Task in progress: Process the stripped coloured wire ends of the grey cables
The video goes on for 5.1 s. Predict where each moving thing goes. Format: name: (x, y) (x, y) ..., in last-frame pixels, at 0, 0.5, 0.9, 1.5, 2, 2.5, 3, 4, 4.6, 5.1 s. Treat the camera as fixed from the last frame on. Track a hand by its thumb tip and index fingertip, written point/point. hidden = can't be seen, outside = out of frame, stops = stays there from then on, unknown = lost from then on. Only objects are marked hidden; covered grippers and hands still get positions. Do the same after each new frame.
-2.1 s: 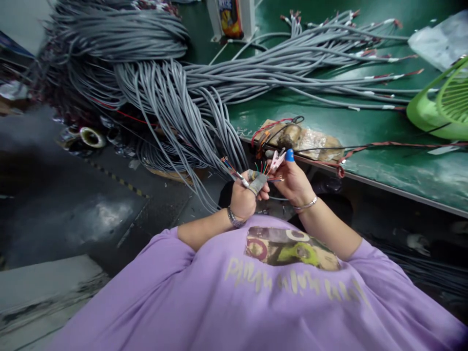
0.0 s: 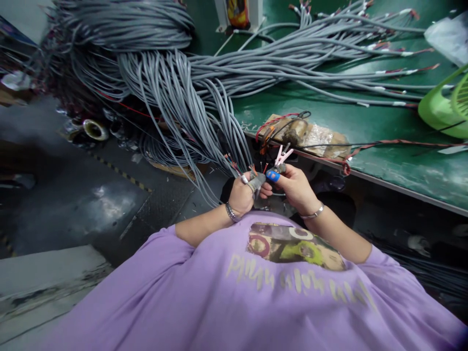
bunch of grey cables with stripped coloured ends: (257, 179) (254, 178) (259, 182) (258, 182) (259, 179) (265, 173) stops
left hand: (267, 174)/(263, 179) (262, 171)/(258, 180) (270, 181)/(264, 188) (268, 182)/(261, 190) (267, 177)/(261, 183) (274, 173)/(269, 177) (275, 173)/(271, 178) (278, 173)/(269, 180) (274, 176)/(267, 183) (276, 170)/(269, 177)
right hand: (267, 175)/(273, 177) (276, 170)/(275, 180) (269, 174)/(273, 176) (272, 171)/(272, 176) (290, 150)/(281, 163) (293, 138)/(278, 151) (295, 139)/(279, 152) (291, 139)/(280, 151) (292, 138)/(277, 153) (294, 138)/(276, 153)

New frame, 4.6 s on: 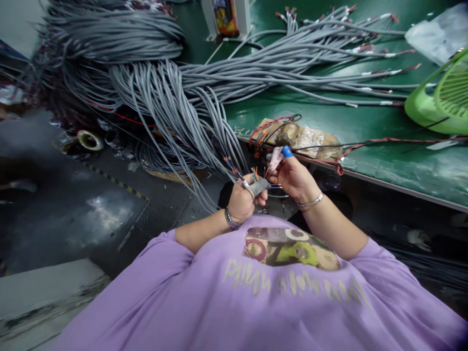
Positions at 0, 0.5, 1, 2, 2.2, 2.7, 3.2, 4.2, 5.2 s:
right hand: (284, 142)/(271, 156) (286, 142)/(270, 156) (295, 143)/(272, 158) (283, 144)/(274, 156) (282, 144)/(274, 154) (275, 178)/(271, 178) (268, 183)/(265, 179) (261, 179)/(266, 182) (284, 153)/(274, 169)

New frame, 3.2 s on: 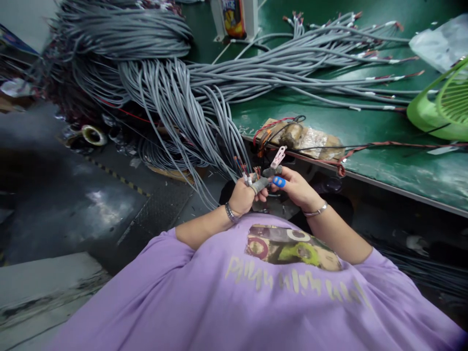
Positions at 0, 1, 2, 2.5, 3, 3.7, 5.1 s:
right hand: (270, 181)/(268, 177) (264, 176)/(268, 180) (287, 152)/(277, 168) (291, 140)/(270, 156) (292, 139)/(272, 154) (288, 144)/(277, 158) (289, 143)/(275, 156)

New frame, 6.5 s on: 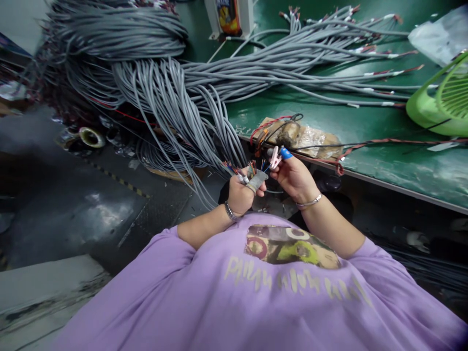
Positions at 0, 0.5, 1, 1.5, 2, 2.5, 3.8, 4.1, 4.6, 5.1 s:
bunch of grey cables with stripped coloured ends: (254, 175) (256, 175) (253, 177) (246, 181) (249, 194) (254, 192) (250, 188) stops
left hand: (266, 173)/(262, 179) (270, 172)/(263, 178) (266, 177)/(262, 184) (266, 180)/(266, 181) (265, 195)/(258, 200) (272, 195)/(260, 198) (264, 188)/(257, 195) (260, 186)/(255, 193) (258, 183)/(253, 190) (258, 182)/(252, 191)
right hand: (282, 144)/(272, 153) (284, 141)/(273, 152) (295, 151)/(279, 163) (284, 182)/(283, 179) (261, 188)/(266, 185) (263, 185)/(269, 187) (258, 183)/(263, 183) (257, 187)/(261, 184) (258, 188)/(264, 189) (259, 183)/(264, 184)

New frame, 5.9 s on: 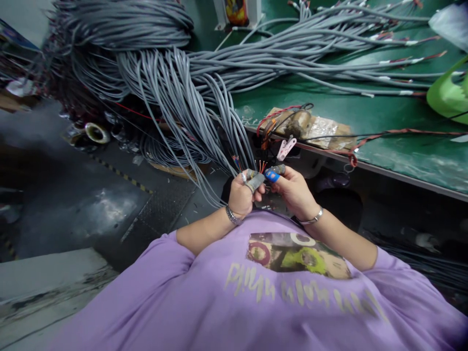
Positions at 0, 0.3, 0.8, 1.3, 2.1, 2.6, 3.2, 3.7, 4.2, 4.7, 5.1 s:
bunch of grey cables with stripped coloured ends: (257, 177) (256, 176) (261, 179) (266, 175) (271, 172) (272, 176) (270, 170) (269, 174) (268, 170) stops
left hand: (266, 173)/(259, 183) (264, 172)/(257, 182) (271, 176)/(262, 185) (273, 175)/(264, 182) (283, 170)/(270, 177) (281, 175)/(268, 183) (280, 169)/(269, 177) (279, 171)/(268, 180) (278, 167)/(267, 176) (278, 169)/(267, 177) (274, 167)/(264, 178)
right hand: (266, 174)/(271, 175) (269, 178)/(272, 179) (271, 168)/(274, 173) (303, 135)/(283, 153) (295, 129)/(279, 143) (297, 131)/(278, 148) (295, 129)/(280, 144) (301, 128)/(278, 148) (298, 133)/(279, 149) (302, 130)/(278, 145) (294, 132)/(280, 146)

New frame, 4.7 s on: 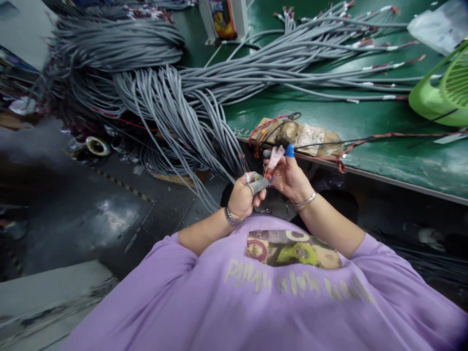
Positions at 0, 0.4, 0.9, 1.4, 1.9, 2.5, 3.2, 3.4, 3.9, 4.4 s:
right hand: (291, 140)/(270, 155) (284, 142)/(272, 156) (285, 140)/(271, 153) (287, 142)/(271, 154) (282, 151)/(280, 161) (286, 139)/(271, 153) (294, 141)/(272, 159) (284, 144)/(271, 156) (283, 141)/(272, 152) (293, 145)/(272, 165)

